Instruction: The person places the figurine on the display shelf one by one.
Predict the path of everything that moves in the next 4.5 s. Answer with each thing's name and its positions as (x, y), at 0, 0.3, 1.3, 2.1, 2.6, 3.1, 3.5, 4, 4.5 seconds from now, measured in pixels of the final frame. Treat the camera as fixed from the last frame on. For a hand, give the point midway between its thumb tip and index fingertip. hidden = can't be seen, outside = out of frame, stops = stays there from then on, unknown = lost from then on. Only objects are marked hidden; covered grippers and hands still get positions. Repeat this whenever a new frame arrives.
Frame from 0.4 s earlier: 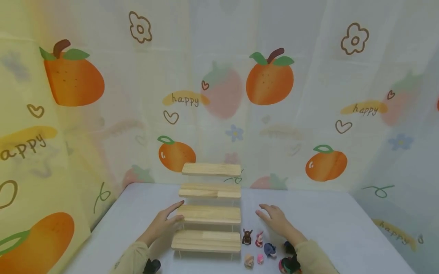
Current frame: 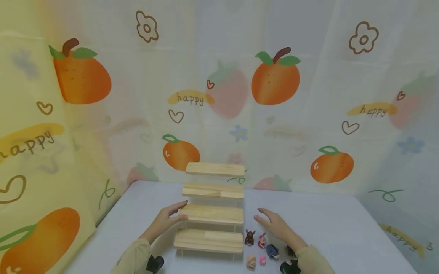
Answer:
brown animal figurine: (250, 238) (250, 238) (248, 237) (250, 220) (258, 214) (257, 204) (260, 200) (253, 194) (243, 186)
right hand: (252, 211) (249, 218) (243, 236) (247, 217) (254, 210) (254, 200) (257, 194) (250, 189) (240, 181)

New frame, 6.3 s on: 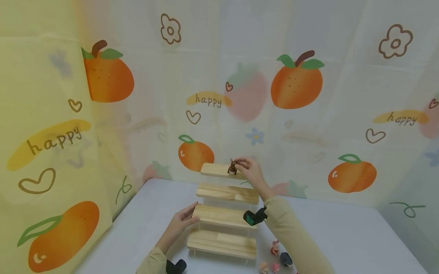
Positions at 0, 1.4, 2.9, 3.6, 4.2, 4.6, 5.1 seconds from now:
brown animal figurine: (233, 167) (216, 167) (213, 165) stops
right hand: (231, 163) (213, 161) (216, 152) (242, 160) (259, 171) (271, 184) (279, 202)

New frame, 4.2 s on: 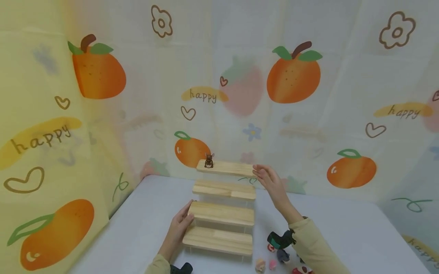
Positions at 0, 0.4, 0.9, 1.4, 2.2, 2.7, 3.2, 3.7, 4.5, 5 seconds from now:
pink and red piglet figurine: (271, 247) (271, 247) (271, 247) (271, 247) (271, 247) (272, 244) (271, 243) (272, 241) (278, 234) (278, 232)
right hand: (254, 168) (266, 181) (275, 199) (271, 213) (264, 228) (267, 238) (265, 241) (266, 235) (271, 229) (272, 224)

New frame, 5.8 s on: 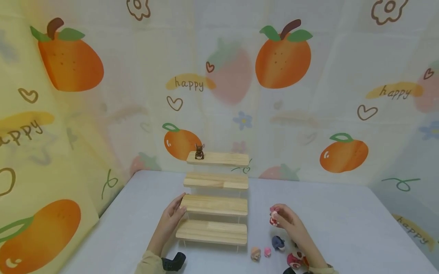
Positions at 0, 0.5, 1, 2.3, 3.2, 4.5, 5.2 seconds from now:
pink and red piglet figurine: (274, 218) (275, 214) (271, 207) (260, 190) (240, 182) (232, 168) (221, 161)
right hand: (267, 210) (269, 206) (265, 199) (256, 183) (237, 178) (229, 163) (218, 156)

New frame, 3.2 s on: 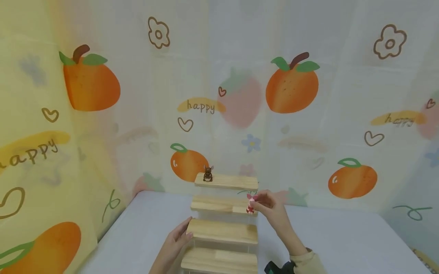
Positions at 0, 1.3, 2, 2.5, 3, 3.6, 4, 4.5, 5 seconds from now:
pink and red piglet figurine: (251, 204) (243, 189) (231, 181) (226, 178) (220, 174) stops
right hand: (248, 200) (240, 183) (229, 176) (222, 173) (218, 169) (217, 170) (219, 169) (219, 175) (220, 173)

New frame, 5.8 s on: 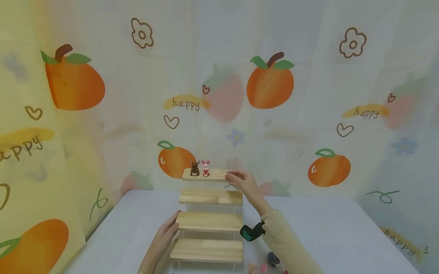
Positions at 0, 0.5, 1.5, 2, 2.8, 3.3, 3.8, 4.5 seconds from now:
right hand: (223, 174) (247, 183) (271, 224) (270, 229) (261, 242) (260, 245) (259, 254) (259, 262)

